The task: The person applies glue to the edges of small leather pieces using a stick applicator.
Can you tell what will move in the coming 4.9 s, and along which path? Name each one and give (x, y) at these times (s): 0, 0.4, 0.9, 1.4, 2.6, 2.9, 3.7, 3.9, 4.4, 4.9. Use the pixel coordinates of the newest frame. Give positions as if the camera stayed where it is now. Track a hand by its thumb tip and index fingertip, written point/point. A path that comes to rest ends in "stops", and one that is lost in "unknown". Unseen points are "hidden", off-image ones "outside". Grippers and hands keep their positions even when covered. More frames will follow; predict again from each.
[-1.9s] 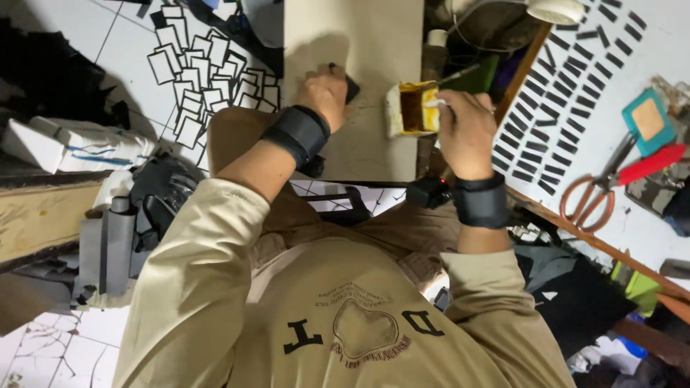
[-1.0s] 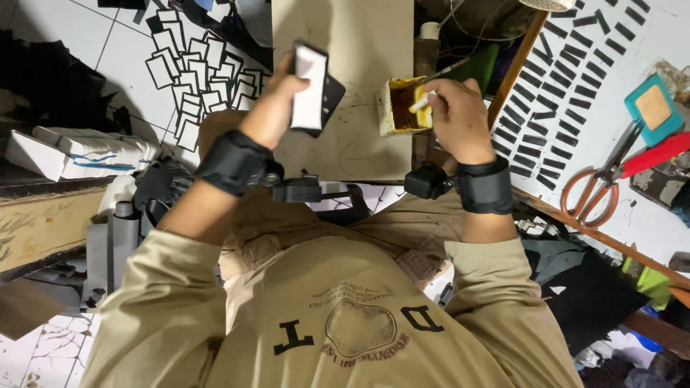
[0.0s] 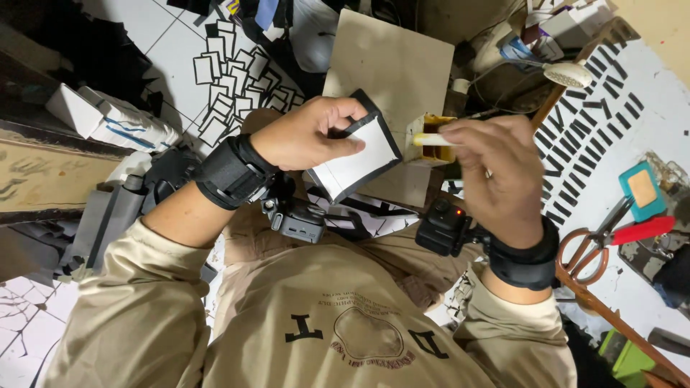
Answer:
white glue applicator stick: (434, 139) (389, 132) (388, 135) (389, 132) (431, 154) (453, 146) (400, 125) (398, 122) (395, 117) (431, 130)
black leather piece with white backing: (356, 157) (354, 159) (353, 164) (352, 164) (347, 158) (341, 155) (218, 155) (198, 147) (213, 74) (213, 74)
left hand: (363, 148)/(373, 135) (361, 152)/(373, 136) (361, 153)/(374, 137) (360, 153)/(373, 137) (351, 148)/(360, 136) (343, 146)/(351, 130) (215, 160)/(209, 141) (190, 150)/(183, 145) (136, 116)/(131, 116) (141, 90)/(144, 105)
right hand: (454, 140)/(450, 130) (418, 140)/(398, 130) (415, 145)/(395, 134) (413, 142)/(395, 131) (445, 156)/(442, 150) (465, 142)/(469, 139) (410, 120)/(412, 119) (406, 119)/(408, 120) (405, 122)/(406, 112) (440, 134)/(440, 130)

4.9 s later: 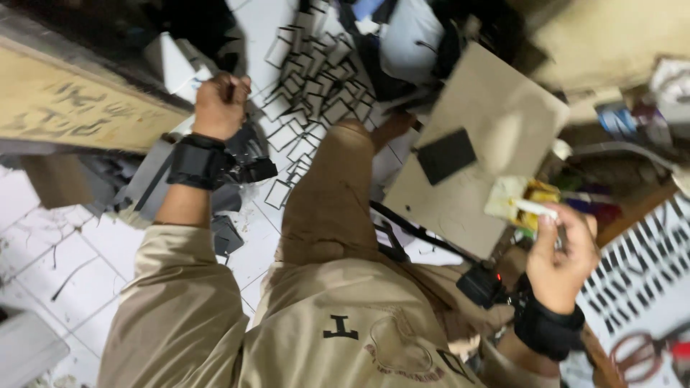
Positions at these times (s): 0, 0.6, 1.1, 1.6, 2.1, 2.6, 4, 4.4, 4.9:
white glue applicator stick: (536, 208) (565, 216) (545, 202) (537, 202) (541, 220) (649, 251) (537, 229) (540, 225) (559, 228)
black leather piece with white backing: (446, 156) (457, 153) (457, 149) (499, 148) (480, 173) (484, 208) (476, 217) stops
left hand: (246, 81)/(243, 95) (453, 160)/(447, 140) (442, 160)/(450, 125) (486, 132)/(476, 142) (471, 168)/(486, 113) (491, 195)/(503, 193) (486, 203)/(504, 196) (483, 201)/(501, 195) (478, 201)/(496, 191)
right hand: (545, 215)/(546, 211) (574, 220)/(578, 213) (548, 202)/(548, 195) (547, 204)/(542, 197) (557, 217)/(557, 207) (680, 260)/(683, 254) (552, 242)/(549, 229) (558, 240)/(552, 226) (577, 236)/(586, 233)

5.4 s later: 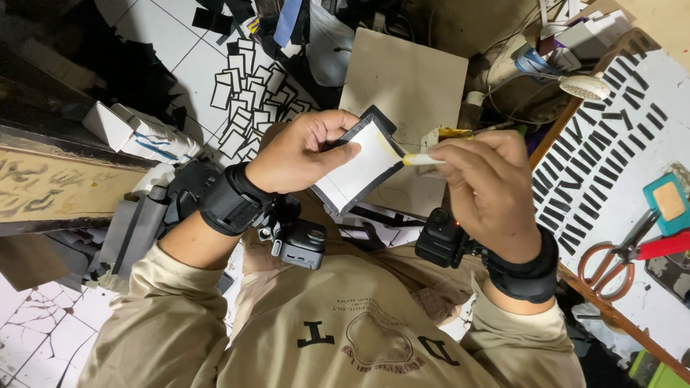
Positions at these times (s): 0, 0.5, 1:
white glue applicator stick: (425, 160) (479, 161) (431, 150)
black leather piece with white backing: (357, 165) (345, 158) (243, 164)
left hand: (359, 149)/(374, 136) (343, 144)/(353, 136) (237, 164)/(230, 146)
right hand: (437, 163)/(432, 152) (487, 161)/(492, 159) (445, 155)/(452, 149)

